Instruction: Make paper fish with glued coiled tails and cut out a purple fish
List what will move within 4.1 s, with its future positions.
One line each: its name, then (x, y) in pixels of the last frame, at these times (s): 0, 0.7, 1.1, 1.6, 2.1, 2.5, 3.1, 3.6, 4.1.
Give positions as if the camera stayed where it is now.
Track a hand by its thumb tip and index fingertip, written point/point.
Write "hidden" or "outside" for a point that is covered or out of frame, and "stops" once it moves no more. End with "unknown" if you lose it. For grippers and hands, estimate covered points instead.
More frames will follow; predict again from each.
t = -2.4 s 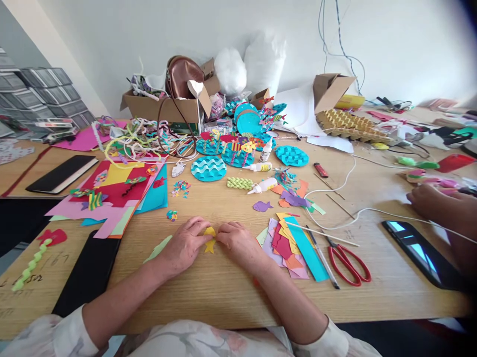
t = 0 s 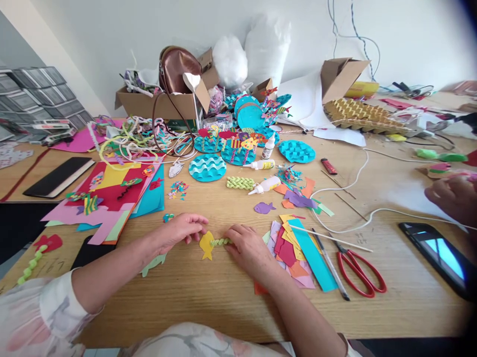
yellow paper fish with green coil: (209, 243) (210, 244) (211, 244) (208, 236) (202, 232) (178, 241) outside (54, 260) (60, 257)
left hand: (206, 229)/(211, 225) (205, 233)/(205, 237) (208, 237)/(213, 229) (211, 242)/(215, 221) (200, 235)/(207, 212) (174, 246)/(180, 219) outside/(4, 238) (40, 263)/(92, 237) (73, 237)/(91, 233)
right hand: (228, 245)/(223, 240) (228, 244)/(223, 240) (228, 243)/(225, 244) (225, 238)/(224, 242) (224, 245)/(222, 230) (220, 253)/(211, 243) (215, 261)/(205, 256) (216, 262)/(206, 260) (220, 261)/(210, 263)

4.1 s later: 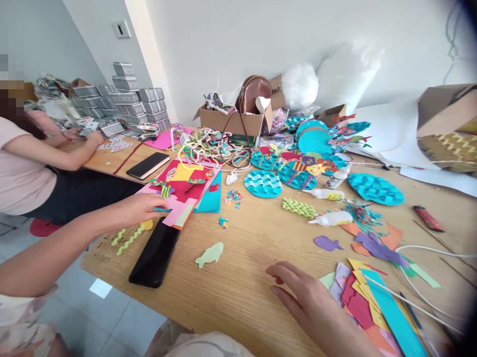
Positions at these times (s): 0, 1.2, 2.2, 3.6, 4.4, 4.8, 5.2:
light green paper fish: (210, 255) (210, 251) (271, 256) (268, 253) (269, 254) (266, 255) (270, 251)
white glue bottle with nozzle: (335, 218) (335, 218) (335, 218) (335, 218) (340, 220) (366, 253) (350, 251)
left hand: (161, 213)/(169, 214) (207, 247)/(220, 245) (251, 252)/(263, 268) (263, 250)/(263, 247) (256, 261)/(270, 267) (252, 258)/(266, 259) (262, 262)/(269, 255)
right hand: (278, 284)/(265, 280) (296, 303)/(285, 304) (281, 266)/(277, 250) (288, 256)/(284, 251) (357, 226)/(338, 215) (365, 266)/(357, 246) (341, 256)/(344, 247)

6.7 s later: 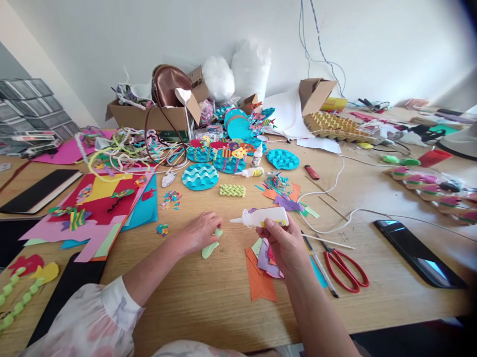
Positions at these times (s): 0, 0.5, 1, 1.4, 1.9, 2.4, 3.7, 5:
white glue bottle with nozzle: (264, 217) (267, 217) (235, 232) (229, 232) (224, 230) (222, 227) stops
left hand: (216, 236)/(221, 232) (212, 229)/(216, 229) (193, 264)/(206, 258) (200, 273)/(212, 255) (203, 270)/(214, 255) stops
right hand: (265, 218)/(266, 214) (267, 218)/(268, 215) (226, 239)/(231, 230) (220, 238)/(229, 231) (216, 235)/(226, 232) (215, 230)/(226, 232) (209, 232)/(223, 236) (212, 234)/(219, 230)

